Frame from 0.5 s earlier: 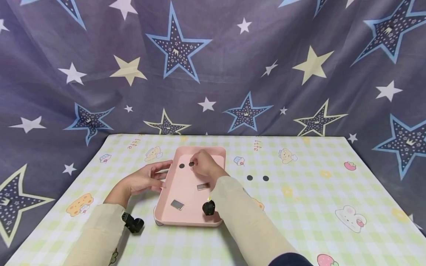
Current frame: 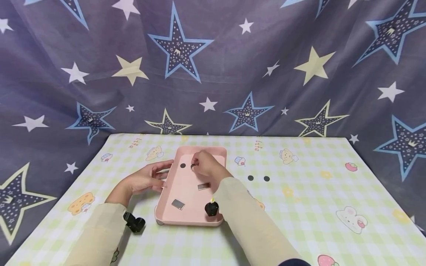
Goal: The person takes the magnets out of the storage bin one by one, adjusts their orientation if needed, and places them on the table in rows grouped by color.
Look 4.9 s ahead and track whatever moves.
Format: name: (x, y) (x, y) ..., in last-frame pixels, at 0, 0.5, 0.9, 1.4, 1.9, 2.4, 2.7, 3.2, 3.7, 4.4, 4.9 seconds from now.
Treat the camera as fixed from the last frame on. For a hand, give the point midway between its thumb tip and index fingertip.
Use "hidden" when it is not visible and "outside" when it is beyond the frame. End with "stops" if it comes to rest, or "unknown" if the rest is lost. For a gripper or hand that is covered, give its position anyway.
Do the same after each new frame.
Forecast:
round black magnet: (193, 166) (190, 163) (192, 160) (194, 159) (198, 159) (204, 159) (208, 160) (215, 161) (224, 164) (236, 166) (242, 168)
right hand: (188, 166) (187, 163) (188, 161) (189, 159) (193, 159) (199, 159) (203, 160) (209, 162) (217, 164) (230, 167) (236, 168)

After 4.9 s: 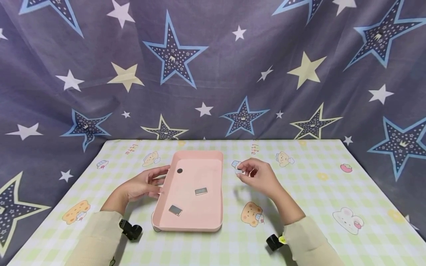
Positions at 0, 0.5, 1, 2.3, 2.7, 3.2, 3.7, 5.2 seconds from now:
round black magnet: (238, 171) (246, 171) (253, 170) (278, 170) (280, 173) (280, 180) stops
right hand: (232, 172) (240, 171) (248, 170) (271, 170) (275, 173) (273, 179) (272, 181) (260, 168)

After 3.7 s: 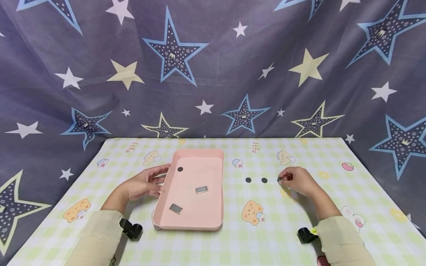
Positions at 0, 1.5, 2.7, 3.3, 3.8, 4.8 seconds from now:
right hand: (273, 180) (261, 166) (239, 163) (227, 160) (219, 157) (200, 154)

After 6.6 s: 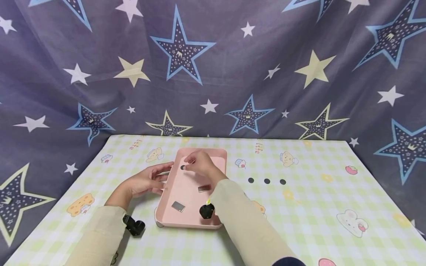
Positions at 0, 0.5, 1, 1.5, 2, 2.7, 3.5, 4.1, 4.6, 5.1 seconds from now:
round black magnet: (183, 167) (183, 167) (183, 169) (184, 168) (184, 165) (187, 158) (191, 159) (198, 160) (209, 167) (223, 172)
right hand: (180, 164) (179, 166) (179, 169) (179, 168) (182, 165) (183, 158) (186, 160) (193, 160) (202, 166) (217, 172)

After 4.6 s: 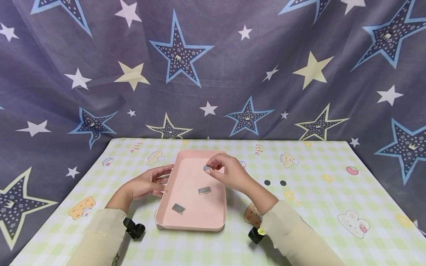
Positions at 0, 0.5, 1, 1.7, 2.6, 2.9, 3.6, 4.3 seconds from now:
round black magnet: (207, 168) (221, 174) (250, 171) (278, 171) (295, 173) (298, 174) (297, 182) (297, 182)
right hand: (202, 168) (216, 174) (245, 173) (272, 173) (290, 174) (292, 175) (290, 182) (290, 183)

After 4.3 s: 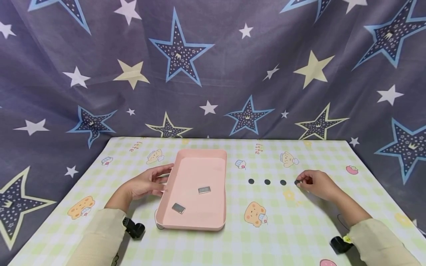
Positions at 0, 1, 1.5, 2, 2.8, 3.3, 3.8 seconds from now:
right hand: (290, 183) (281, 177) (271, 177) (260, 178) (235, 176) (222, 174) (210, 175)

